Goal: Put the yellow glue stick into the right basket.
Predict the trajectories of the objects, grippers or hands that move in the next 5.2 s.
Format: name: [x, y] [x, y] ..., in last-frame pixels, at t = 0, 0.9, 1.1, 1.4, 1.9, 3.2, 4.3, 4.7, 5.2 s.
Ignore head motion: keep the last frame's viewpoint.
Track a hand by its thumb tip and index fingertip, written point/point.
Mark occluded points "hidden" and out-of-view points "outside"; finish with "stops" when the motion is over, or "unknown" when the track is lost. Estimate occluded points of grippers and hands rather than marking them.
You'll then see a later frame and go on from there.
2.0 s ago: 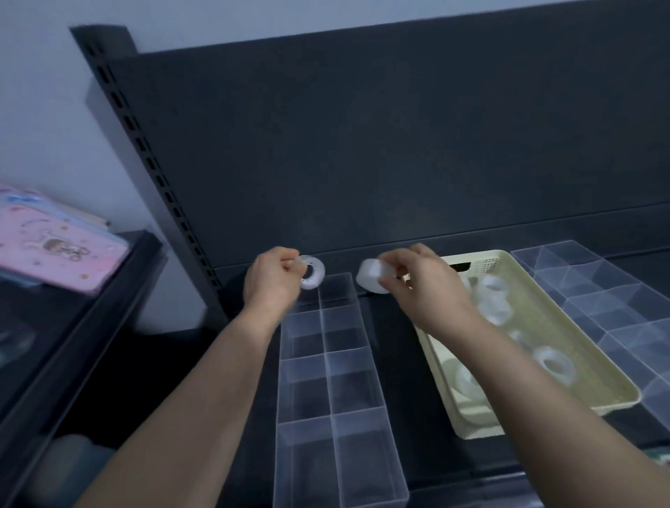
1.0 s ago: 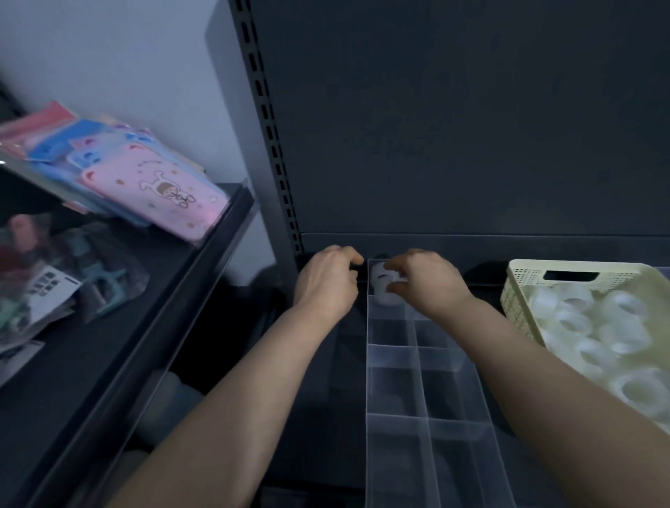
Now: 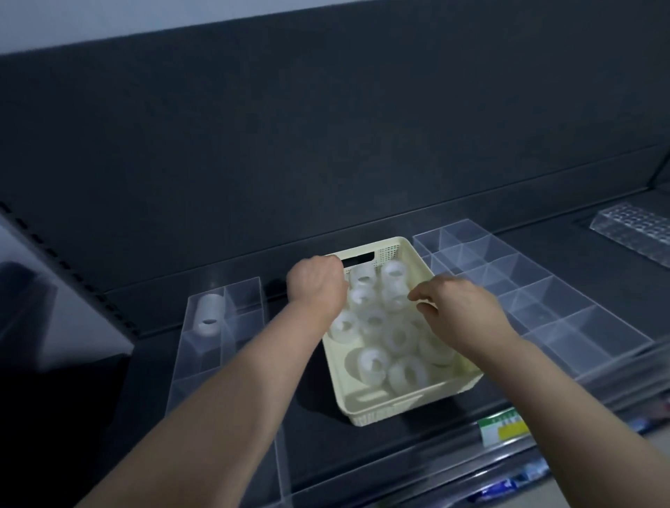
white tape roll: hidden [265, 257] [242, 287] [252, 300] [244, 297] stops
white tape roll: hidden [366, 270] [310, 275] [291, 292] [245, 309] stops
white tape roll: hidden hidden hidden hidden hidden hidden [257, 315] [205, 336] [205, 363]
left hand: [339, 277]/[331, 280] [252, 253]/[250, 247] [224, 279]/[230, 278] [234, 294]/[241, 290] [182, 297]/[193, 289] [342, 298]/[346, 290] [186, 336]/[198, 324] [166, 336]/[173, 321] [161, 325]/[175, 311]
right hand: [420, 297]/[407, 291] [374, 268]/[369, 249] [317, 271]/[309, 251] [297, 285]/[289, 266] [241, 302]/[237, 287] [412, 281]/[395, 275] [262, 306]/[250, 290] [205, 327]/[195, 306] [206, 347]/[200, 333]

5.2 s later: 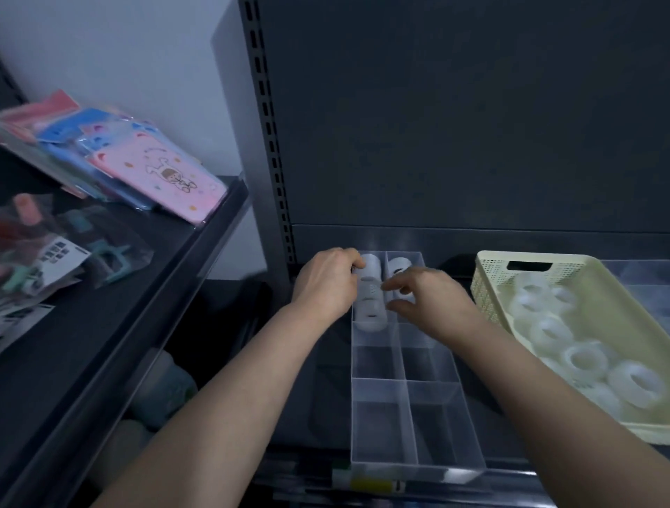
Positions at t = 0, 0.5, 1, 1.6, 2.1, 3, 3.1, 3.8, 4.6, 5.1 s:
white tape roll: hidden hidden hidden [531, 288] [413, 297] stops
white tape roll: hidden hidden hidden hidden [478, 300] [412, 314] stops
white tape roll: hidden hidden hidden hidden hidden hidden hidden hidden [507, 293] [376, 339]
left hand: [353, 268]/[363, 259] [529, 293]/[536, 285] [546, 318]/[540, 304] [529, 276]/[518, 272] [399, 288]/[405, 286] [391, 268]/[401, 261] [420, 272]/[430, 263] [545, 364]/[540, 354] [516, 278]/[509, 269] [381, 333]/[375, 324]
right hand: [388, 301]/[381, 286] [632, 322]/[609, 308] [644, 329]/[617, 318] [584, 323]/[586, 319] [487, 303]/[483, 283] [445, 297]/[435, 282] [483, 293]/[472, 281] [630, 352]/[610, 336] [573, 341]/[576, 335] [447, 327]/[437, 301]

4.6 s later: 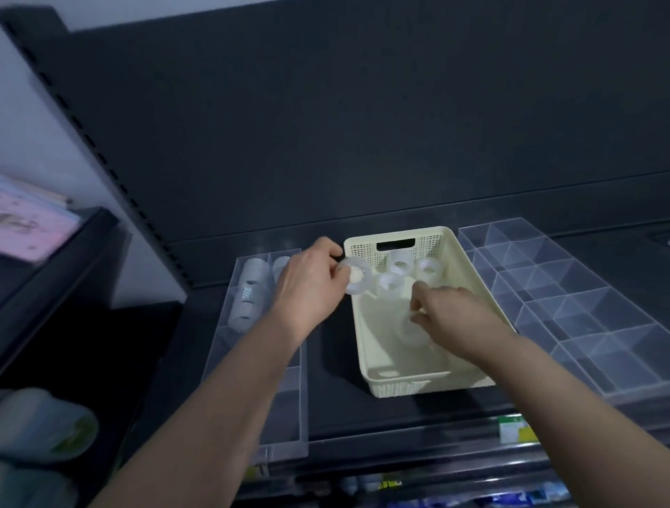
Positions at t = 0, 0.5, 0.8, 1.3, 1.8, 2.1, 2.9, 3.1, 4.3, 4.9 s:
white tape roll: [355, 275] [240, 340] [246, 342] [242, 337] stops
white tape roll: hidden [273, 321] [255, 336] [238, 355] stops
white tape roll: hidden hidden hidden hidden hidden hidden [393, 293] [388, 291] [282, 330] [282, 330]
white tape roll: hidden hidden hidden hidden hidden hidden hidden hidden [436, 363] [442, 348]
left hand: [344, 262]/[341, 254] [230, 334]/[228, 326] [233, 342]/[235, 312] [186, 331]/[198, 319] [341, 311]/[348, 301] [426, 313]/[426, 318] [382, 273]/[372, 278] [376, 272]/[368, 274] [221, 307]/[228, 298] [325, 300]/[333, 292]
right hand: [406, 309]/[412, 302] [270, 319]/[265, 296] [248, 339]/[244, 317] [227, 357]/[224, 336] [427, 312]/[417, 301] [492, 314]/[472, 305] [439, 324]/[438, 305] [445, 307]/[432, 301] [277, 343]/[258, 323] [423, 316]/[406, 302]

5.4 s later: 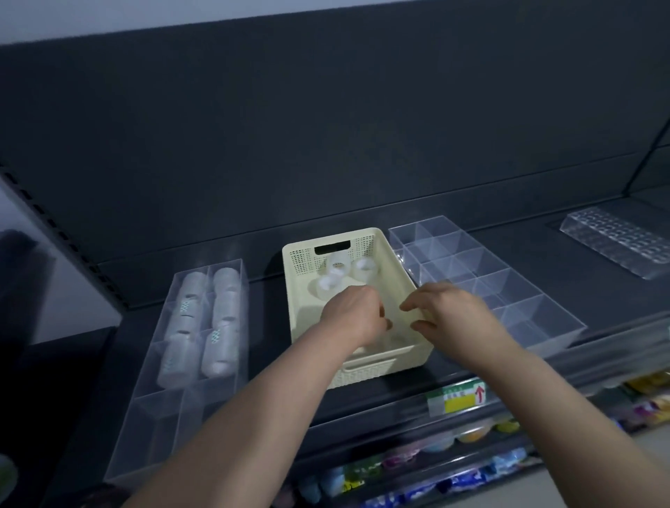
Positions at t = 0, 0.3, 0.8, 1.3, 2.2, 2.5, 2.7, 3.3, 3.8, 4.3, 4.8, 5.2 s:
white tape roll: [374, 327] [377, 322] [293, 264] [289, 273] [166, 416] stops
white tape roll: [328, 285] [328, 285] [326, 278] [325, 270] [183, 392] [141, 447] [164, 444] stops
white tape roll: [338, 265] [338, 265] [338, 265] [338, 265] [338, 265] [338, 265] [338, 265] [338, 265] [326, 260] [312, 255] [296, 261] [223, 301]
white tape roll: [365, 268] [365, 268] [365, 268] [365, 268] [365, 268] [365, 268] [365, 268] [365, 268] [365, 268] [360, 271] [354, 275] [293, 280]
left hand: [387, 318]/[377, 319] [367, 310]/[360, 310] [288, 257]/[279, 253] [288, 266]/[278, 260] [163, 413]/[158, 387] [91, 395]/[98, 381] [96, 399]/[105, 385] [289, 286]/[294, 276] [331, 259]/[332, 250] [308, 253]/[301, 236] [291, 259]/[286, 242] [217, 299]/[212, 283]
right hand: [414, 322]/[400, 303] [409, 307]/[394, 292] [325, 292]/[320, 268] [328, 270]/[322, 258] [180, 388]/[175, 356] [131, 441]/[117, 420] [147, 444]/[139, 421] [335, 303]/[325, 293] [376, 257]/[366, 253] [357, 278]/[349, 266] [355, 290]/[350, 267] [282, 289]/[288, 261]

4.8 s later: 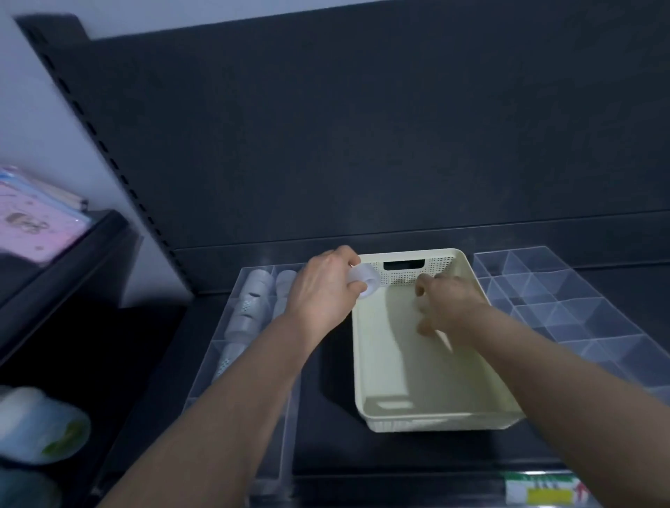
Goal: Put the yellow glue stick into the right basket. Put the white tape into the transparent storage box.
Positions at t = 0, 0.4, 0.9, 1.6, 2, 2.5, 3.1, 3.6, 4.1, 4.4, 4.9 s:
white tape roll: [363, 280] [282, 317] [259, 413] [263, 415] [263, 415] [263, 415] [263, 415] hidden hidden hidden hidden
white tape roll: [424, 302] [359, 305] [308, 365] [255, 444] [261, 450] [261, 450] [261, 450] hidden hidden hidden hidden
pale yellow plastic basket: [427, 340] [427, 340] [427, 340] [427, 340] [427, 340] [422, 343] [411, 333] outside outside outside outside
left hand: [359, 278]/[356, 258] [278, 315]/[275, 296] [252, 414]/[258, 396] [212, 382]/[220, 365] [248, 378]/[260, 366] [380, 363]/[359, 326] [379, 361]/[351, 324] [656, 384]/[614, 318] outside outside outside
right hand: [423, 320]/[420, 293] [347, 316]/[357, 283] [311, 365]/[300, 324] [250, 437]/[228, 405] [301, 418]/[296, 394] [464, 363]/[486, 323] [467, 353]/[490, 317] outside unknown

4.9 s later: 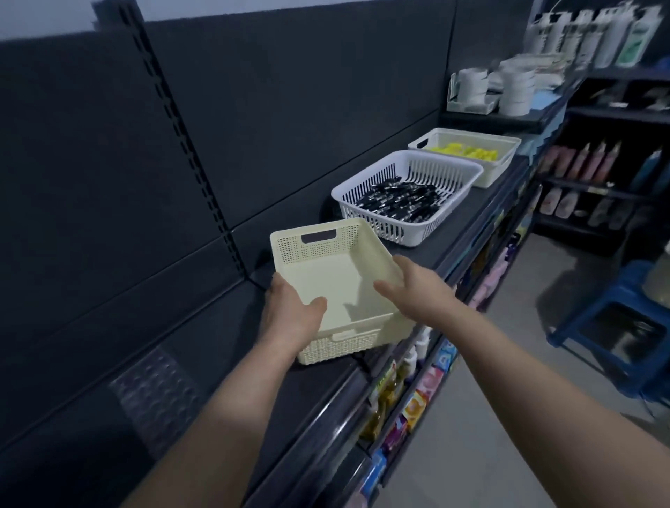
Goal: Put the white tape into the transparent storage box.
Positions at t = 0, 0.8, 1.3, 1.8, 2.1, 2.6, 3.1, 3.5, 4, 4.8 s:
pale yellow plastic basket: [338, 290] [320, 266] [320, 266] [320, 266] [320, 266] [320, 266] [320, 266] [320, 266] [320, 266] hidden
white basket of yellow glue sticks: [466, 155] [466, 155] [466, 155] [465, 157] [463, 159] [468, 155] [485, 118] [491, 149] [627, 373] hidden
left hand: [321, 296]/[292, 279] [484, 204]/[478, 198] [491, 156]/[475, 147] [456, 137]/[436, 141] [453, 145]/[430, 142] [461, 150]/[450, 148] [487, 110]/[478, 113] [507, 141]/[491, 146] outside unknown
right hand: [374, 278]/[392, 254] [543, 209]/[532, 213] [539, 158]/[530, 154] [483, 140]/[484, 133] [481, 142]/[483, 133] [487, 141]/[477, 135] [501, 104]/[490, 104] [511, 116]/[491, 120] [632, 293]/[581, 297] unknown

